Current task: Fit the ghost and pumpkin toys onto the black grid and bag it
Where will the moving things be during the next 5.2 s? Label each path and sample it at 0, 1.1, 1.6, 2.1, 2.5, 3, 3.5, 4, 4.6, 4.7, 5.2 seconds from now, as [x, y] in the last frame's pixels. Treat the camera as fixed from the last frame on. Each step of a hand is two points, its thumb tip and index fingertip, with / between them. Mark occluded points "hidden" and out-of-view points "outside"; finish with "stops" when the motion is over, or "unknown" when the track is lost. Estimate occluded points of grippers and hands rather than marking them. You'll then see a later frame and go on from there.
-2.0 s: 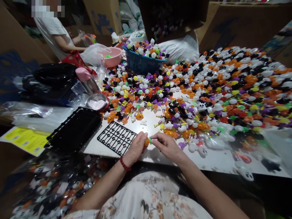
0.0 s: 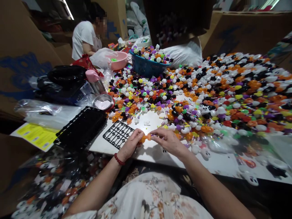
toy stick with white collar: hidden hidden hidden hidden [143, 135] [140, 139] [151, 136] [147, 137] [150, 140] stops
toy stick with black collar: hidden hidden hidden hidden hidden [124, 119] [147, 132] [141, 131] [142, 136] [141, 137] [141, 138]
orange pumpkin head: hidden hidden hidden hidden hidden hidden hidden [133, 125] [136, 132] stops
left hand: [144, 133]/[143, 137] [150, 127]/[150, 124] [106, 141]/[106, 142] unknown
right hand: [151, 137]/[149, 136] [187, 109]/[191, 102] [144, 123]/[139, 124] [149, 126]/[143, 123] [144, 138]/[144, 138] [146, 137]/[140, 129] [144, 137]/[147, 140] [144, 138]/[144, 143] [143, 141]/[146, 143] [143, 141]/[146, 145] [144, 141]/[151, 148]

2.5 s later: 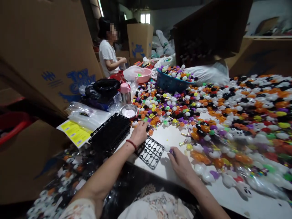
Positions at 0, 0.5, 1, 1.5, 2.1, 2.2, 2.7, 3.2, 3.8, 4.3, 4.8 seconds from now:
toy stick with white collar: [167, 148] [165, 153] [177, 152] [174, 153] [178, 156] [178, 157] [179, 156] [177, 156] [178, 155] [180, 148] [164, 148]
toy stick with black collar: hidden [149, 129] [172, 146] [168, 145] [169, 150] [168, 151] [169, 152] [170, 153] [168, 150] [173, 144] hidden
orange pumpkin head: hidden hidden hidden [159, 137] [163, 145] [163, 145] [164, 147] [166, 151] [164, 147] [168, 139] hidden
left hand: [146, 132]/[151, 126] [161, 138]/[158, 136] [147, 125]/[149, 124] [160, 133]/[159, 135] [164, 139]/[163, 145] [163, 139]/[162, 145] [164, 141]/[163, 146] [167, 144]/[166, 149] [164, 140]/[162, 146] [160, 139]/[162, 144] [156, 135]/[155, 133]
right hand: [169, 153]/[168, 152] [172, 152]/[165, 142] [170, 151]/[171, 156] [171, 153]/[171, 158] [171, 155]/[172, 159] [171, 156]/[174, 161] [172, 156]/[179, 165] [171, 155]/[177, 163] [170, 155]/[170, 157] [177, 149]/[175, 151] [172, 148]/[163, 135]

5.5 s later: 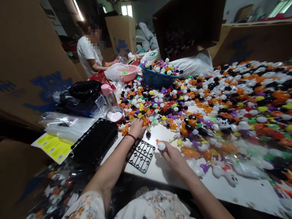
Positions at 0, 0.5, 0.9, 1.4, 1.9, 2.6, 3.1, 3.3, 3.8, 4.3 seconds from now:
toy stick with white collar: [162, 146] [165, 150] [164, 157] [161, 160] [166, 152] [183, 137] [157, 145] [154, 146] [156, 147] [155, 152]
toy stick with orange collar: [158, 142] [160, 143] [160, 148] [157, 154] [158, 152] hidden hidden hidden hidden hidden
orange pumpkin head: [145, 122] [149, 143] [152, 146] [152, 151] [153, 149] hidden hidden hidden hidden hidden
orange pumpkin head: hidden [126, 130] [126, 130] [126, 130] [126, 130] [126, 128] [141, 136] [146, 142] [149, 145] [150, 147]
left hand: [145, 127]/[145, 124] [153, 147]/[152, 141] [155, 149]/[157, 144] [156, 151]/[156, 154] [155, 143]/[153, 149] [130, 132]/[126, 127] [139, 130]/[141, 134] [145, 137]/[146, 140] [150, 142]/[151, 144] [150, 144]/[151, 147]
right hand: [164, 150]/[159, 143] [171, 151]/[161, 143] [172, 155]/[162, 148] [166, 161]/[158, 160] [163, 157]/[163, 160] [181, 140]/[178, 138] [160, 150]/[160, 154] [158, 151]/[156, 154] [158, 152]/[159, 161] [157, 152]/[161, 163]

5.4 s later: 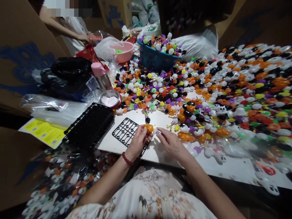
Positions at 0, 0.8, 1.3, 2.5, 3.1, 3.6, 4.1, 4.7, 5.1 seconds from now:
toy stick with black spider collar: [147, 120] [148, 120] [179, 113] [161, 134] [174, 126] [180, 122] [190, 123] [180, 143] [181, 153]
white ghost head: hidden hidden hidden hidden [160, 102] hidden hidden [166, 137] [169, 153]
left hand: [146, 128]/[148, 129] [128, 116]/[128, 114] [155, 122]/[154, 115] [158, 103]/[156, 104] [162, 103]/[161, 99] [169, 130]/[168, 125] [174, 151]/[178, 141] [166, 130]/[170, 132] [171, 144]/[171, 148]
right hand: [159, 133]/[156, 133] [151, 123]/[147, 122] [175, 113]/[176, 111] [166, 137]/[163, 138] [176, 130]/[173, 121] [182, 126]/[178, 122] [192, 128]/[189, 121] [184, 148]/[180, 139] [186, 157]/[181, 148]

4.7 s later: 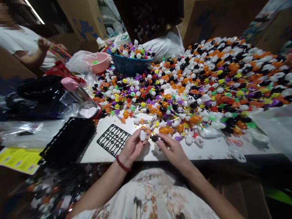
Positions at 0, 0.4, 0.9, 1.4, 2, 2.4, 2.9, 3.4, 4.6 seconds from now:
black plastic grid: [116, 142] [116, 142] [116, 142] [116, 142] [118, 142] [124, 145] [135, 145] [136, 146] [140, 142]
toy stick with black spider collar: [154, 138] [154, 147] [158, 160] [156, 164] [151, 158] [139, 133] [135, 121] [132, 129] [125, 148]
white ghost head: [143, 136] [145, 149] [148, 160] [150, 163] [144, 158] [133, 132] [130, 116] [126, 124] [124, 142]
left hand: [141, 129]/[146, 130] [145, 140]/[148, 144] [150, 149]/[152, 156] [149, 150]/[150, 158] [132, 153]/[131, 151] [128, 163]/[127, 150] [150, 166]/[144, 148] [150, 157]/[143, 144] [121, 156]/[120, 146]
right hand: [158, 142]/[155, 134] [159, 149]/[154, 142] [162, 161]/[157, 155] [159, 168]/[155, 163] [155, 158]/[154, 161] [141, 134]/[142, 137] [135, 122]/[137, 125] [132, 133]/[133, 132] [120, 152]/[122, 150]

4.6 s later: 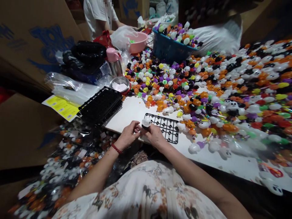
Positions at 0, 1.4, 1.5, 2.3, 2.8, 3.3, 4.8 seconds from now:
white ghost head: [146, 122] [138, 125] [140, 125] [139, 128] [138, 125] [146, 123] hidden
orange pumpkin toy on stick: [190, 125] [187, 124] [180, 119] [141, 119] [139, 116] [147, 115] hidden
white ghost toy on stick: hidden hidden hidden [181, 127] [179, 124] [177, 121] [149, 111]
left hand: [140, 133]/[141, 124] [146, 130]/[143, 129] [146, 130]/[142, 130] [144, 131]/[142, 130] [145, 131]/[141, 128] [145, 123]/[145, 106] [148, 114]/[152, 106]
right hand: [141, 129]/[142, 129] [191, 132]/[191, 132] [183, 128]/[181, 128] [146, 124]/[143, 123] [175, 129]/[172, 126] [182, 127]/[180, 126] [183, 116]/[181, 115]

